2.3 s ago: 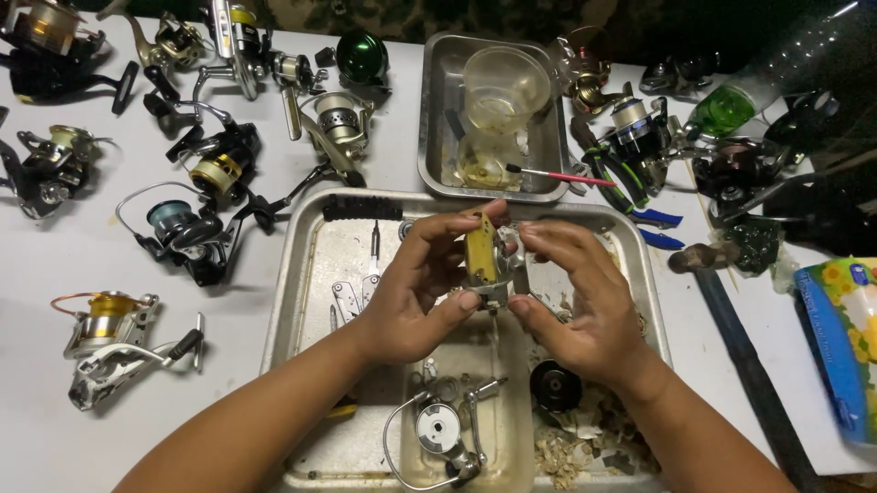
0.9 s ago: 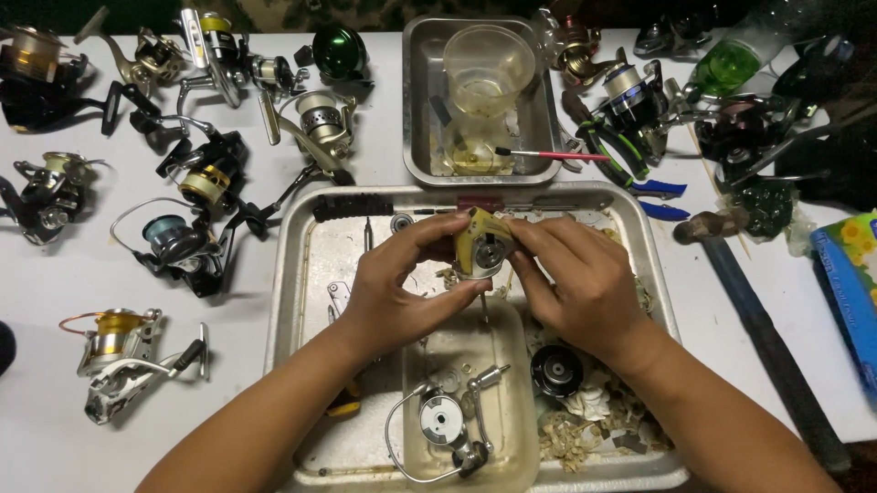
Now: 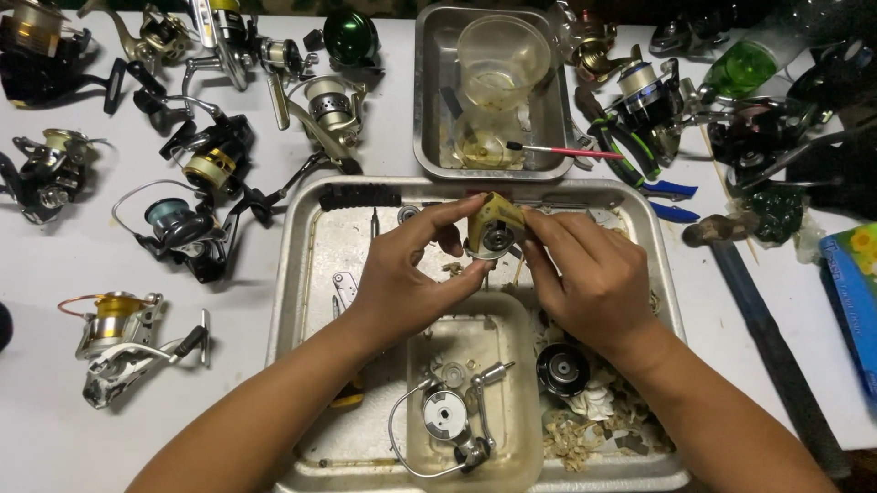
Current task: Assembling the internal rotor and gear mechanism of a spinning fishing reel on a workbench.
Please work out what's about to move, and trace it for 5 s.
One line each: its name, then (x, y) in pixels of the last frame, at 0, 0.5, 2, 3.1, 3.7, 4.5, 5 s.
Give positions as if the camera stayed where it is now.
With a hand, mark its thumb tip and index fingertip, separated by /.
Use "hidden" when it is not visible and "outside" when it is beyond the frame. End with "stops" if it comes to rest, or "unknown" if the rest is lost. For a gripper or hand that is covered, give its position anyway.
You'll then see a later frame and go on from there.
silver and yellow reel body with shaft: (493, 230) (497, 230) (498, 227) (491, 226) (497, 231) (505, 247) (492, 252)
left hand: (488, 262)/(478, 202) (491, 264)/(486, 194) (474, 236)/(482, 190) (471, 241)/(475, 191) (479, 237)/(479, 191) (500, 268)/(503, 241) (499, 281)/(492, 230)
right hand: (530, 234)/(522, 216) (534, 233)/(524, 214) (529, 236)/(518, 214) (518, 236)/(506, 216) (522, 231)/(508, 218) (532, 246)/(507, 241) (532, 245)/(531, 212)

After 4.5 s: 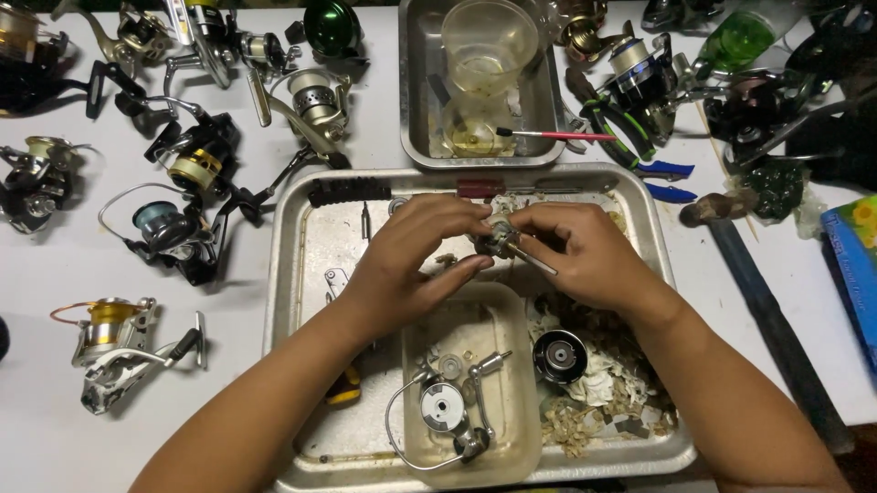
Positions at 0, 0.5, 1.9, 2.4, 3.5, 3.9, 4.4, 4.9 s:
silver and yellow reel body with shaft: (495, 236) (481, 241) (469, 241) (457, 231) (465, 244) stops
left hand: (489, 258)/(490, 230) (489, 270)/(480, 219) (486, 274)/(493, 223) (467, 262)/(472, 210) (458, 272)/(474, 215) stops
right hand: (523, 233)/(497, 229) (521, 232)/(519, 198) (531, 184)/(523, 139) (511, 208)/(495, 174) (487, 239)/(486, 233) (489, 241)/(490, 237) (491, 242)/(491, 240) (491, 243)/(495, 243)

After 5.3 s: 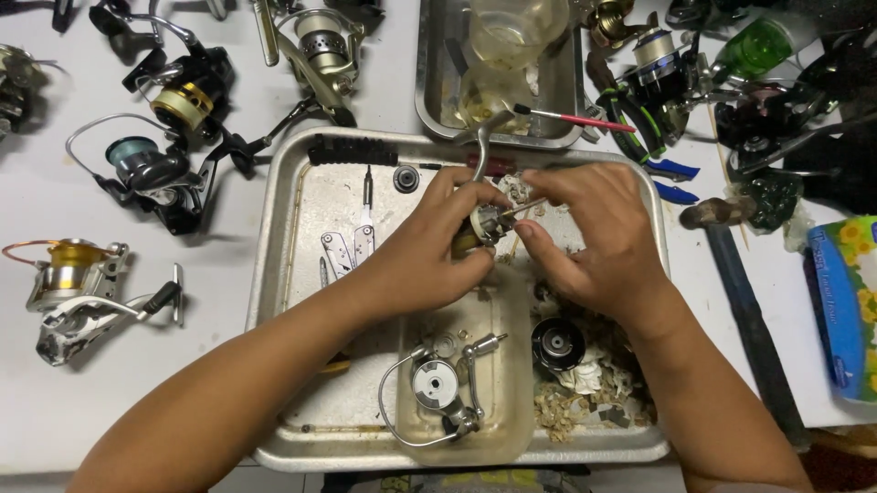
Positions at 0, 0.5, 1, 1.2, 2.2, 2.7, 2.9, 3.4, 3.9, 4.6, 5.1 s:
silver and yellow reel body with shaft: (484, 225) (485, 218) (487, 221) (487, 223) (493, 232) (491, 230) (485, 225) (462, 202) (445, 182) (438, 182) (431, 181)
left hand: (481, 261)/(504, 208) (493, 257)/(508, 202) (487, 255)/(502, 201) (480, 253)/(499, 203) (480, 257)/(502, 212) (479, 256)/(501, 209) (479, 266)/(498, 210) (481, 235)/(484, 168) (470, 214)/(453, 126) (457, 219)/(438, 118) (455, 217)/(435, 114)
right hand: (520, 220)/(522, 178) (520, 217)/(531, 138) (520, 217)/(518, 203) (521, 211)/(516, 209) (516, 224)/(523, 230) (517, 221)/(522, 225) (523, 219)/(524, 188) (537, 200)/(545, 190) (613, 161)/(610, 167) (596, 326)/(588, 310) (601, 345)/(595, 325)

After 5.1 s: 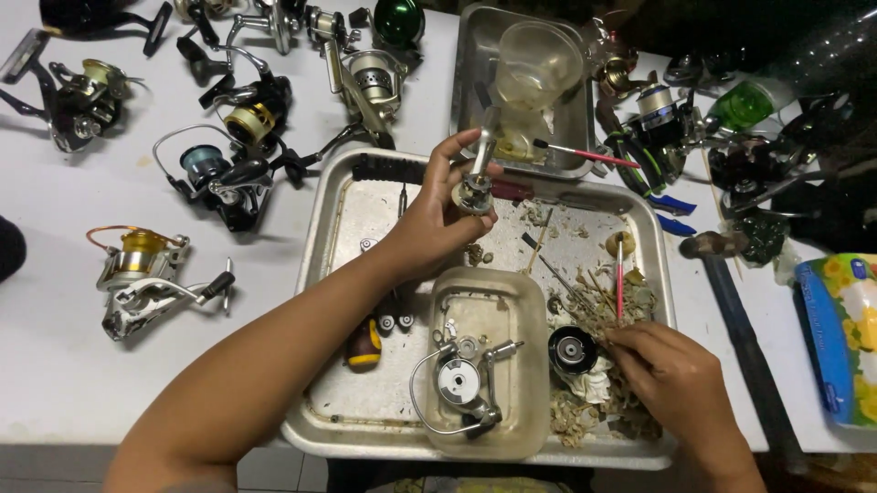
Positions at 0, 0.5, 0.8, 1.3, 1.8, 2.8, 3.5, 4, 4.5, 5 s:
silver and yellow reel body with shaft: (473, 193) (470, 192) (466, 197) (479, 209) (508, 198) (511, 186) (452, 147) (435, 151) stops
left hand: (491, 225)/(480, 138) (479, 226)/(479, 133) (484, 210)/(488, 134) (481, 222)/(495, 162) (524, 249)/(501, 136) (520, 230)/(516, 152) (486, 135)/(477, 133) (427, 128)/(424, 138) (428, 132)/(422, 152) (433, 131)/(439, 120)
right hand: (612, 355)/(607, 336) (610, 327)/(605, 300) (609, 247)/(616, 197) (552, 149)/(528, 171) (589, 145)/(572, 151) (574, 123)/(580, 135) (590, 103)/(545, 122) (508, 305)/(505, 286) (503, 380)/(475, 350) (463, 343)/(477, 350)

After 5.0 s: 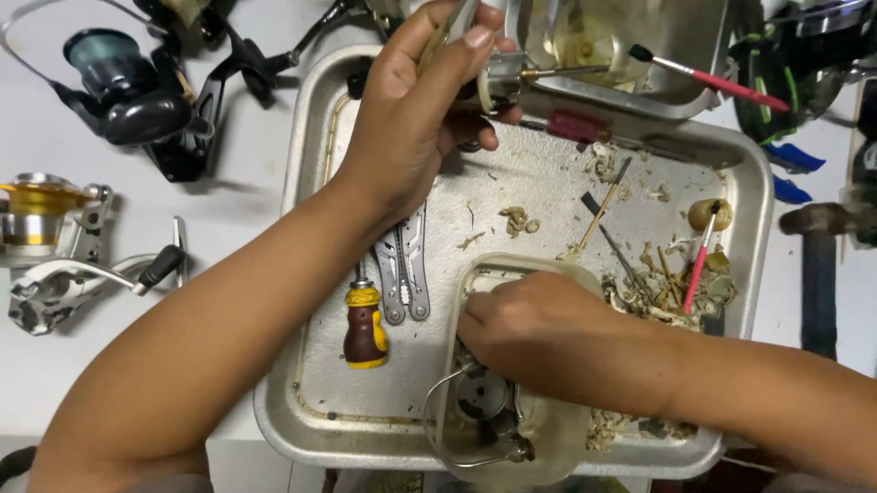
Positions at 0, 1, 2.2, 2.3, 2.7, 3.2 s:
silver and yellow reel body with shaft: (482, 79) (548, 174) (539, 161) (537, 160) (533, 154) (535, 145)
left hand: (483, 43)/(494, 12) (545, 154)/(573, 136) (547, 139)/(549, 111) (543, 139)/(544, 116) (536, 134)/(547, 105) (539, 125)/(557, 99)
right hand: (485, 333)/(501, 343) (589, 159)/(610, 129) (827, 152)/(838, 140) (797, 207)/(841, 229) (745, 306)/(795, 232) (700, 365)/(706, 338)

